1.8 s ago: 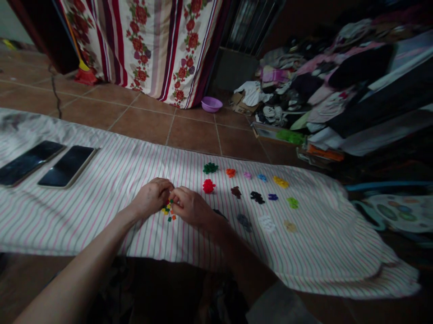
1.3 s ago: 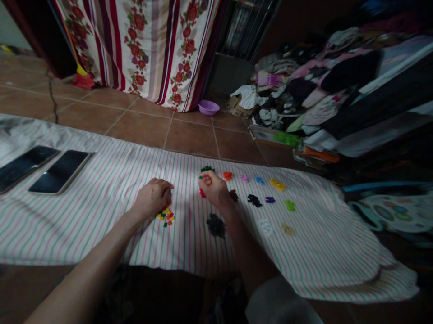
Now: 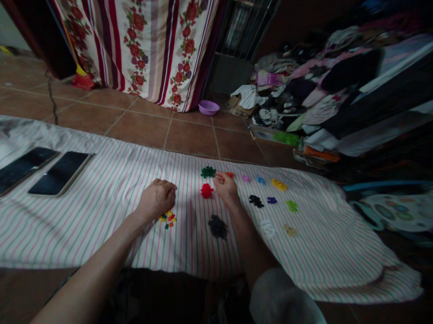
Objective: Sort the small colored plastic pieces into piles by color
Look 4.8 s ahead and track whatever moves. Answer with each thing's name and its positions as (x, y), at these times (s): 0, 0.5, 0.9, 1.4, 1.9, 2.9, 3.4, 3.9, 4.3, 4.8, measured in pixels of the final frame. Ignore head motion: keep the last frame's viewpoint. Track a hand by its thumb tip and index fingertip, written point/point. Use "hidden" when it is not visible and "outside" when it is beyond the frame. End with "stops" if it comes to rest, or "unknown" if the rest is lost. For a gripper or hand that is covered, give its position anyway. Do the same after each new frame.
left hand: (170, 191)/(176, 191) (170, 190)/(176, 190) (170, 190)/(175, 191) (165, 192)/(173, 191) (162, 195)/(172, 197) (170, 204)/(171, 204) (167, 203)/(171, 201) (161, 194)/(168, 192) stops
right hand: (215, 180)/(214, 174) (214, 179)/(212, 174) (215, 179)/(212, 174) (191, 191)/(187, 190) (168, 217)/(162, 217) (163, 238)/(163, 241) unknown

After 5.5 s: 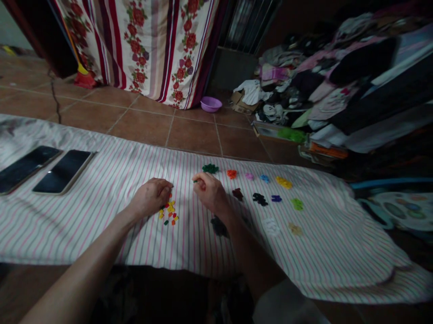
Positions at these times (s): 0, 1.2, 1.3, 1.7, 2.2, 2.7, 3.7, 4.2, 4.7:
small dark green plastic piece: (166, 222) (166, 222) (166, 222) (166, 222) (166, 222) (166, 222) (166, 222) (169, 209) (200, 178)
right hand: (199, 185)/(194, 182) (215, 175)/(218, 170) (215, 175)/(217, 170) (217, 176)/(217, 171) (216, 174)/(217, 171) (177, 204)/(181, 207) (169, 222)/(165, 222) (173, 213)/(171, 211) (200, 181)/(200, 178)

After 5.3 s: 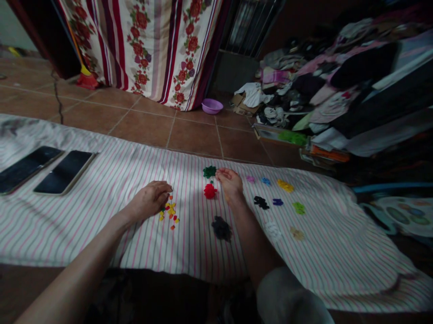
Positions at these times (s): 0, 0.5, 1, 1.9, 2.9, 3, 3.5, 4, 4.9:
left hand: (166, 193)/(172, 194) (167, 194)/(172, 194) (166, 193)/(172, 195) (166, 194)/(173, 195) (166, 194)/(173, 194) (166, 194)/(173, 195) (167, 194)/(172, 195) (166, 194)/(172, 194) (156, 193)/(162, 191)
right hand: (217, 172)/(220, 170) (215, 181)/(210, 178) (216, 178)/(213, 175) (215, 173)/(213, 173) (210, 178)/(201, 176) (211, 177)/(202, 175) (208, 179)/(199, 175) (227, 179)/(219, 178) (171, 206)/(167, 206)

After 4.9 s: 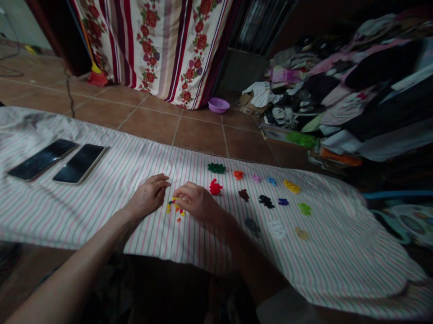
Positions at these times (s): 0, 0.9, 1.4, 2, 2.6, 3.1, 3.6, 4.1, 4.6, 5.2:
small dark green plastic piece: (170, 202) hidden hidden (174, 187) (217, 165) hidden hidden hidden hidden hidden
small yellow plastic piece: hidden hidden hidden hidden hidden hidden hidden hidden (182, 211) (204, 199)
left hand: (164, 187)/(169, 186) (158, 201)/(156, 188) stops
right hand: (178, 200)/(174, 200) (169, 202)/(166, 203) (167, 203)/(167, 203) (179, 192)/(172, 188) (218, 169)/(215, 165) unknown

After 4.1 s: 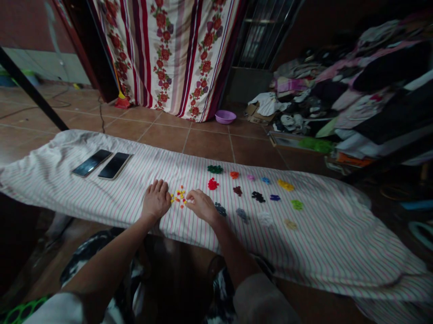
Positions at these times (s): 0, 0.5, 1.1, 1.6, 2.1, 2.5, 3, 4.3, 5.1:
small yellow plastic piece: hidden (186, 201) (203, 192) (238, 182) (270, 185) (298, 187) (299, 192) hidden hidden
right hand: (187, 204)/(187, 201) (187, 203)/(184, 201) (206, 197)/(200, 194) (238, 186)/(236, 182) unknown

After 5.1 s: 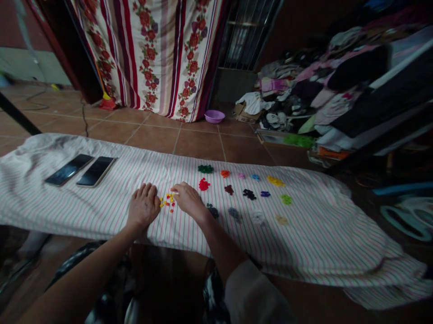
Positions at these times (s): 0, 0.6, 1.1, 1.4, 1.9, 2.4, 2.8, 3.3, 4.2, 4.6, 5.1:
small yellow plastic piece: hidden (175, 193) (199, 178) (215, 176) (238, 176) (280, 181) (285, 187) (283, 186) hidden hidden hidden
right hand: (177, 194)/(171, 192) (176, 194)/(174, 194) (198, 181)/(198, 179) (213, 180)/(214, 177) (238, 178)/(238, 176) (278, 181)/(283, 181) (283, 186)/(288, 186) (287, 188)/(293, 187) (196, 187)/(191, 185) (170, 199)/(170, 197) (174, 195)/(171, 194)

